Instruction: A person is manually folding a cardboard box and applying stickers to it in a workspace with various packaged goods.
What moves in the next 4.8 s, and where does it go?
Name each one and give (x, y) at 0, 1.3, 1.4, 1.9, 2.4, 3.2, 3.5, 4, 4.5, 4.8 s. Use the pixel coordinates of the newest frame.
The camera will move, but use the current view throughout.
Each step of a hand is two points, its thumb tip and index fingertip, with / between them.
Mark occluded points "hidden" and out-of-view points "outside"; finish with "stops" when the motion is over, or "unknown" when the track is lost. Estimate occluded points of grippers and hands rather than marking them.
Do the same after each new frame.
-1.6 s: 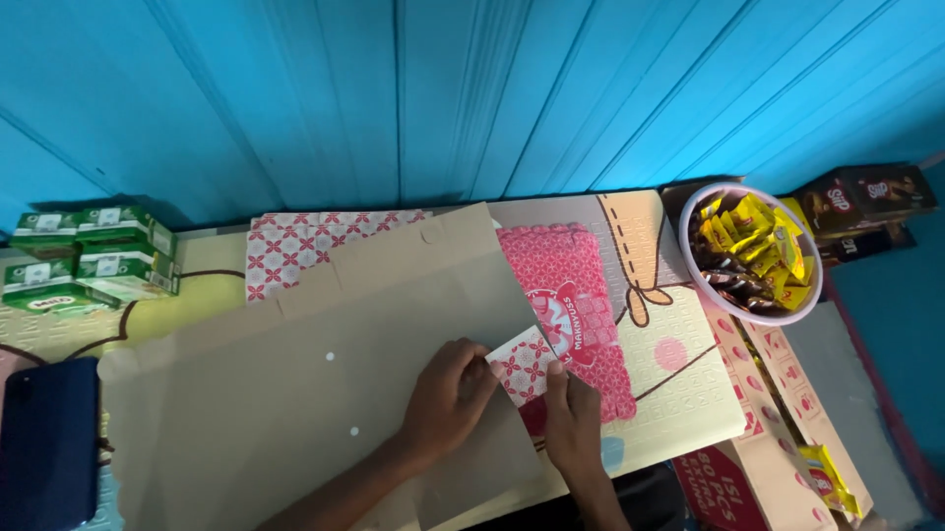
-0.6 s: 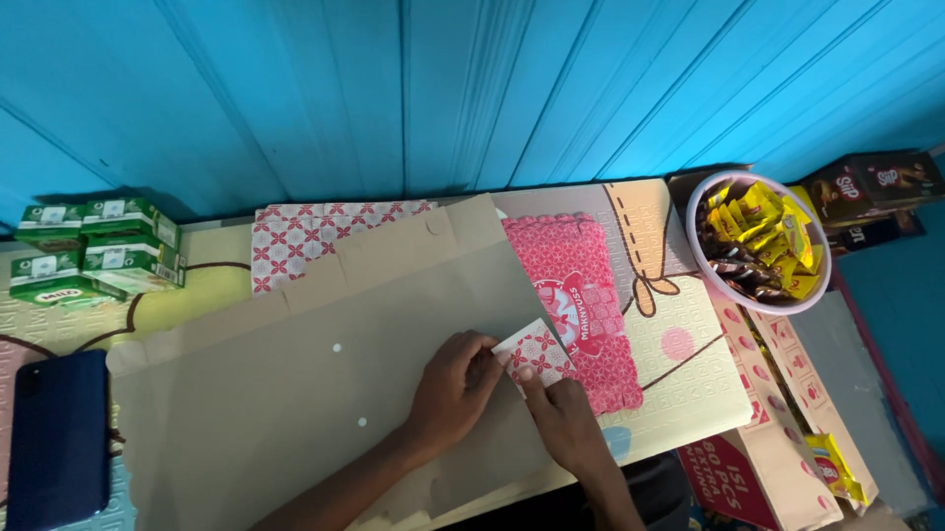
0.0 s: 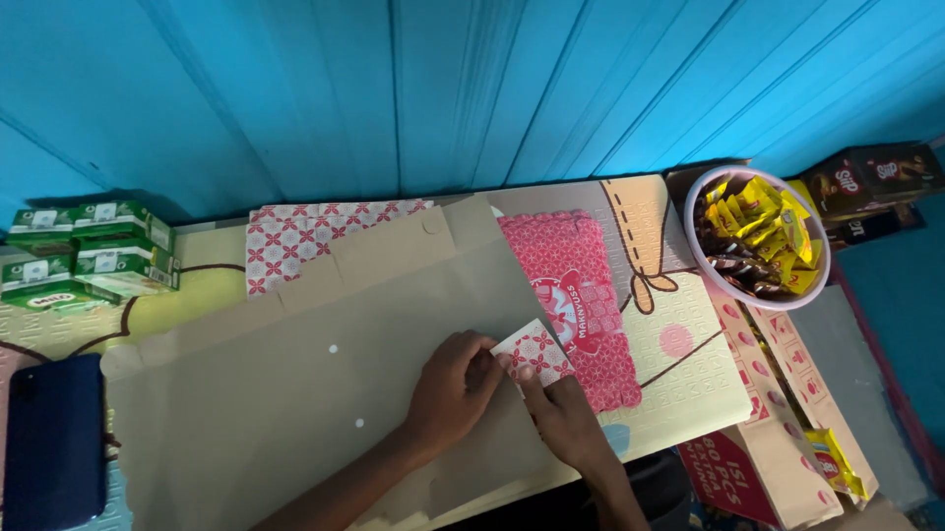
left hand: (506, 358)/(498, 360) (503, 358)/(495, 360) (505, 360)/(498, 359) (501, 353)/(496, 356) (491, 449)/(490, 369) outside/(447, 441) outside/(429, 445) (435, 530)/(432, 445) (436, 524)/(413, 433) (432, 524)/(411, 433)
right hand: (522, 365)/(535, 411) (557, 349)/(554, 410) (554, 350)/(559, 406) (544, 363)/(528, 407) (567, 469)/(581, 414) (531, 485)/(565, 422) (495, 401)/(519, 347) (504, 493)/(551, 435) (521, 419)/(533, 357) (534, 474)/(530, 432)

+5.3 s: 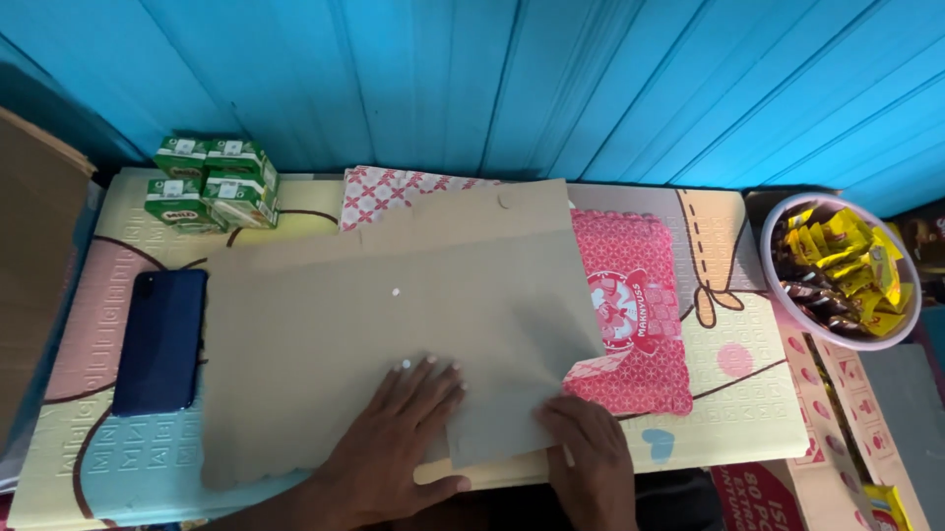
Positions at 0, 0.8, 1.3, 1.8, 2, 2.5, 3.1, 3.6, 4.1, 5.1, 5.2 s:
flat cardboard box blank, grey inside with red-patterned outside: (399, 327) (430, 323) (441, 311) (422, 326) stops
left hand: (470, 485)/(466, 389) (456, 454)/(480, 365) (443, 431)/(460, 358) (430, 447)/(452, 363) (434, 451)/(462, 369) (440, 453)/(462, 366) (463, 451)/(462, 365) (459, 442)/(462, 366) stops
right hand: (563, 439)/(539, 414) (610, 418)/(580, 386) (598, 417)/(571, 387) (582, 431)/(566, 391) (584, 436)/(562, 391) (576, 438)/(549, 398) (536, 440)/(518, 409) (525, 449)/(497, 408) (498, 438)/(479, 415) (548, 433)/(521, 407) (549, 429)/(527, 407)

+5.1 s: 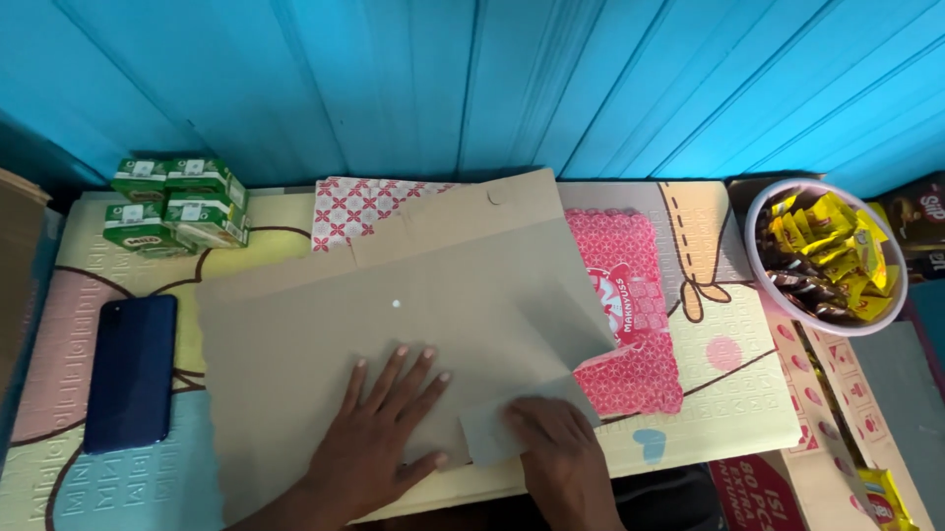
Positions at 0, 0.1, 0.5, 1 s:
right hand: (537, 440)/(509, 415) (539, 436)/(514, 415) (549, 432)/(534, 397) (559, 428)/(544, 399)

